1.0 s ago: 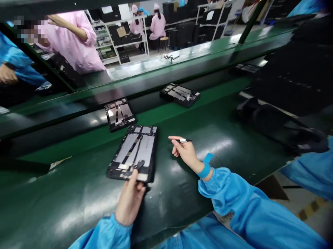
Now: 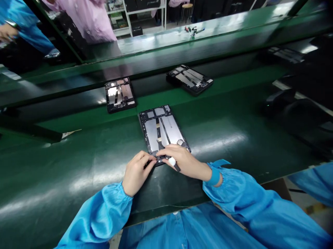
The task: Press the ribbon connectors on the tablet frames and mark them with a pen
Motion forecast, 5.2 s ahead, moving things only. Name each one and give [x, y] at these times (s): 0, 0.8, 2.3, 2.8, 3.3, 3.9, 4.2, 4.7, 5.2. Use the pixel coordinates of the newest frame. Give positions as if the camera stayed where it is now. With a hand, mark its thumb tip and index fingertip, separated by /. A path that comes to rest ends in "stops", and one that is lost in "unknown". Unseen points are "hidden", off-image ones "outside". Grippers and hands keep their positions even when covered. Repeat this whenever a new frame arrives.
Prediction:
black tweezers with white label: [172, 162] [168, 161] [189, 156] [182, 159] [188, 155] [178, 162] [198, 164] [188, 169] [181, 140]
left hand: [155, 160]/[156, 161] [152, 171]/[157, 162] [152, 169]/[159, 161] [153, 169]/[160, 161] [152, 169]/[159, 162] [150, 170]/[157, 164] [166, 197]/[176, 192] [171, 197]/[181, 191] [158, 176]/[164, 170]
right hand: [163, 159]/[155, 158] [162, 159]/[154, 157] [177, 156]/[177, 157] [171, 159]/[170, 160] [175, 154]/[176, 157] [168, 163]/[163, 163] [183, 170]/[184, 171] [178, 179]/[182, 178] [168, 151]/[175, 150]

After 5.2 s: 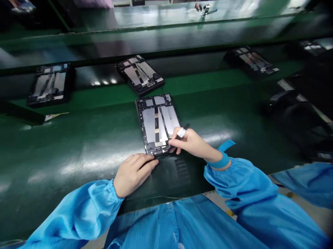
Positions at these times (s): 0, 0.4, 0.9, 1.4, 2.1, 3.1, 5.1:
black tweezers with white label: [181, 133] [164, 130] [163, 131] [164, 131] [174, 130] [175, 133] [183, 124]
open tablet frame: [159, 124] [158, 123] [156, 123] [155, 122] [155, 121] [158, 120] [123, 67]
open tablet frame: [139, 74] [139, 74] [139, 74] [139, 74] [139, 74] [139, 74] [75, 83]
left hand: [153, 168]/[159, 162] [148, 161]/[150, 156] [147, 161]/[149, 156] [147, 161]/[150, 156] [144, 162]/[153, 156] [147, 161]/[155, 154] [69, 82]/[66, 84]
right hand: [166, 144]/[172, 143] [152, 142]/[156, 142] [152, 142]/[156, 143] [152, 141]/[157, 142] [160, 138]/[165, 138] [163, 141]/[167, 142] [171, 123]/[170, 121]

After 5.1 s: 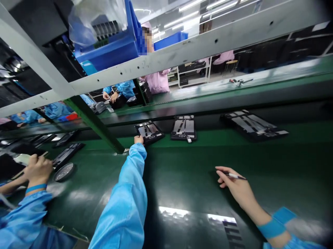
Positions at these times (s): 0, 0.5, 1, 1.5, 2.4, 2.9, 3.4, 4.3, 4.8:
black tweezers with white label: [233, 176] [242, 172] [249, 188] [211, 199] [209, 202] [208, 201] [212, 200] [233, 206] [258, 208]
open tablet frame: [149, 131] [193, 171] [208, 170] [207, 168] [206, 168] stops
left hand: [145, 130]/[143, 131] [173, 171]/[171, 166] [187, 194]/[188, 180] [195, 195]/[197, 197] [193, 202]/[196, 199] [186, 205]/[195, 201] [187, 203]/[198, 199] [189, 204]/[197, 199] [196, 199]/[197, 200]
right hand: [216, 171]/[215, 169] [229, 165]/[224, 162] [237, 183]/[233, 173] [201, 195]/[195, 189] [210, 202]/[195, 189] [215, 205]/[195, 189] [207, 196]/[197, 188] [219, 201]/[218, 201] [234, 199]/[232, 197]

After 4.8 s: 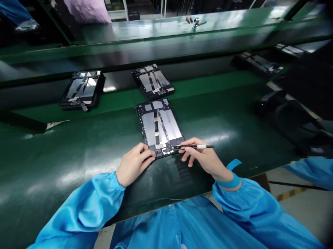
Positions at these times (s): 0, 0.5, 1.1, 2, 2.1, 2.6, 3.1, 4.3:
black tweezers with white label: [199, 147] [198, 156] [187, 166] [165, 131] [164, 131] [162, 132] [163, 132] [176, 134]
left hand: [153, 157]/[154, 156] [167, 191]/[174, 185] [167, 193]/[178, 187] [148, 163]/[151, 159] [148, 163]/[151, 159] [147, 163]/[151, 159] [148, 163]/[152, 159] [146, 164]/[154, 158]
right hand: [183, 147]/[181, 145] [190, 159]/[187, 162] [177, 176]/[179, 176] [152, 143]/[159, 142] [152, 143]/[158, 143] [150, 146]/[156, 146] [152, 145]/[157, 145] [162, 143]/[168, 143]

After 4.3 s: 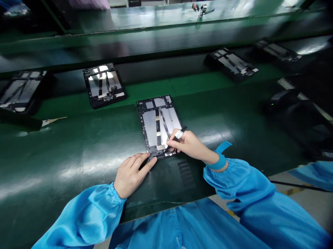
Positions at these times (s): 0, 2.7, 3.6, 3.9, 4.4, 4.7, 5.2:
black tweezers with white label: [178, 135] [185, 122] [179, 154] [176, 158] [175, 159] [176, 160] [173, 160]
open tablet frame: [160, 127] [125, 71] stops
open tablet frame: [104, 84] hidden [171, 134] [170, 131] stops
right hand: [164, 144]/[170, 144] [177, 118]/[170, 115] [171, 150]/[162, 140] [165, 158]/[158, 150] stops

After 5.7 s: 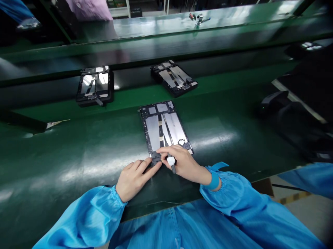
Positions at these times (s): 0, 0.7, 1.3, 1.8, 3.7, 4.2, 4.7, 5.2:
black tweezers with white label: [171, 161] [184, 163] [192, 156] [182, 165] [188, 156] [180, 153] [187, 155] [195, 157]
right hand: [163, 159]/[156, 153] [171, 163]/[169, 160] [177, 157]/[179, 157] [169, 165]/[165, 163] [179, 165]/[176, 162] [174, 163]/[174, 162] unknown

